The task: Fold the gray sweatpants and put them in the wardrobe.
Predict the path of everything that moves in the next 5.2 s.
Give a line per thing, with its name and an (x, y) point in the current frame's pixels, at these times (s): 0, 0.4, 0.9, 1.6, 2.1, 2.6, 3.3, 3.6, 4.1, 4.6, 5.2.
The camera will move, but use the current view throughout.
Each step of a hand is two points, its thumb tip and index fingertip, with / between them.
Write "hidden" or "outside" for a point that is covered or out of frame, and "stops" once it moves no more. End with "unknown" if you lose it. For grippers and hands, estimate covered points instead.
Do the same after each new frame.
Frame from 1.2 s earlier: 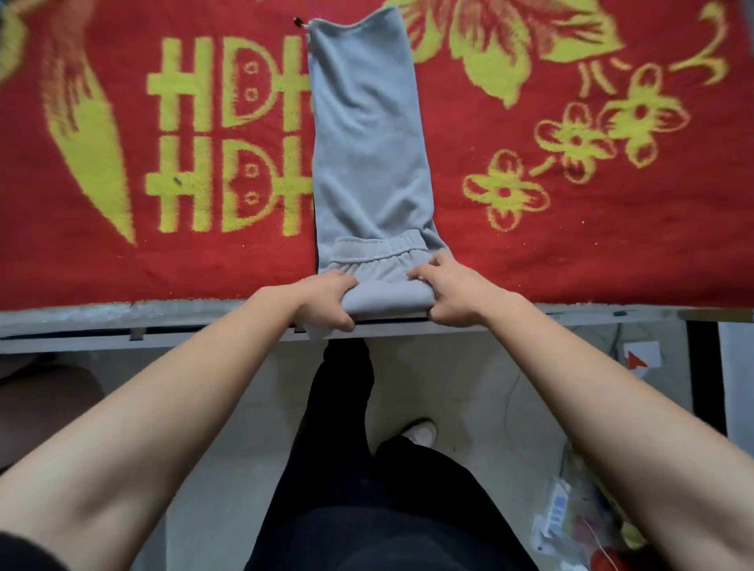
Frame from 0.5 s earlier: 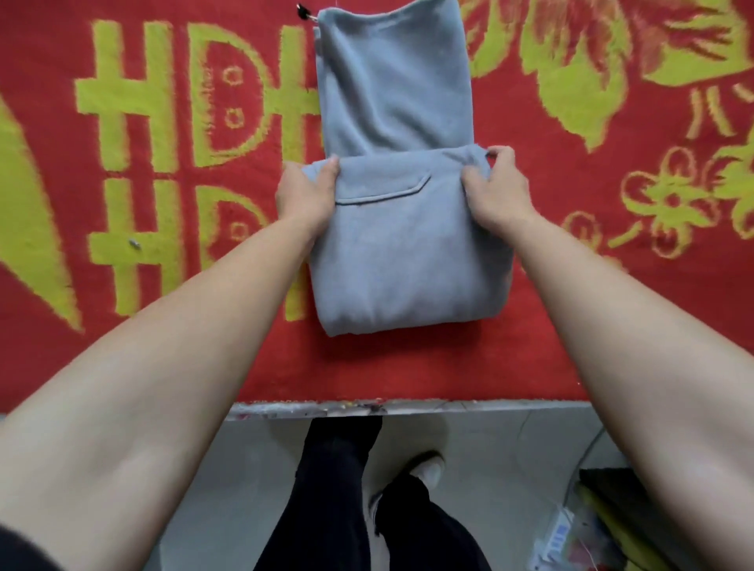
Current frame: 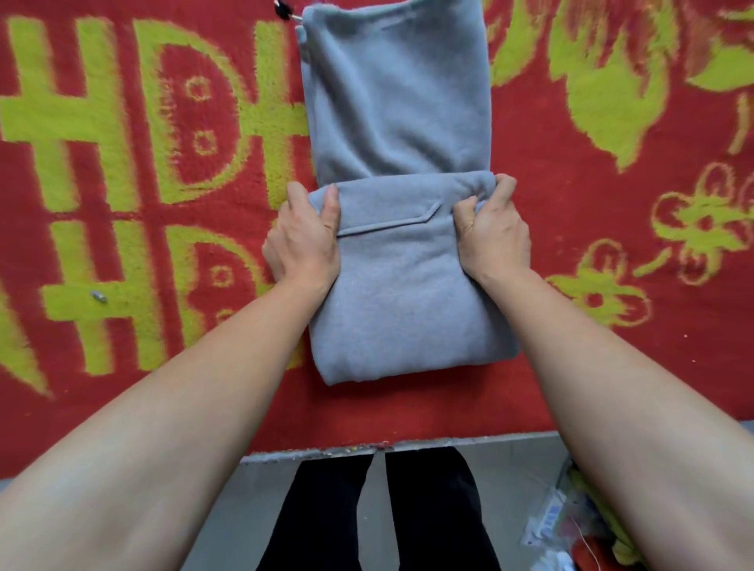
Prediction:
gray sweatpants: (404, 212) (411, 223) (410, 219) (438, 287) (417, 303) (419, 297) (421, 311) hidden hidden hidden hidden
left hand: (329, 188)/(299, 199) (334, 204)/(309, 223) (355, 74)/(311, 91) (368, 287)/(366, 259) (396, 371)/(372, 362) (390, 266)/(373, 175) (328, 297)/(333, 245) unknown
right hand: (473, 199)/(496, 186) (487, 214)/(508, 203) (453, 66)/(459, 88) (542, 278)/(535, 251) (489, 348)/(495, 345) (456, 254)/(459, 151) (493, 271)/(466, 120) unknown

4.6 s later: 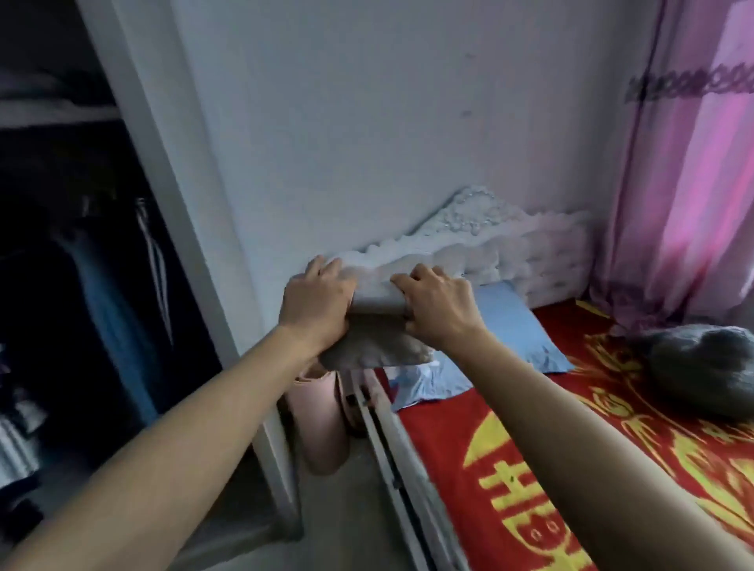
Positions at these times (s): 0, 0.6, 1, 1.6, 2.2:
gray sweatpants: (377, 318) outside outside (5, 25) (107, 27)
left hand: (337, 304)/(351, 278) outside outside outside (80, 25)/outside
right hand: (404, 320)/(395, 282) outside outside (23, 11)/outside (123, 27)/outside

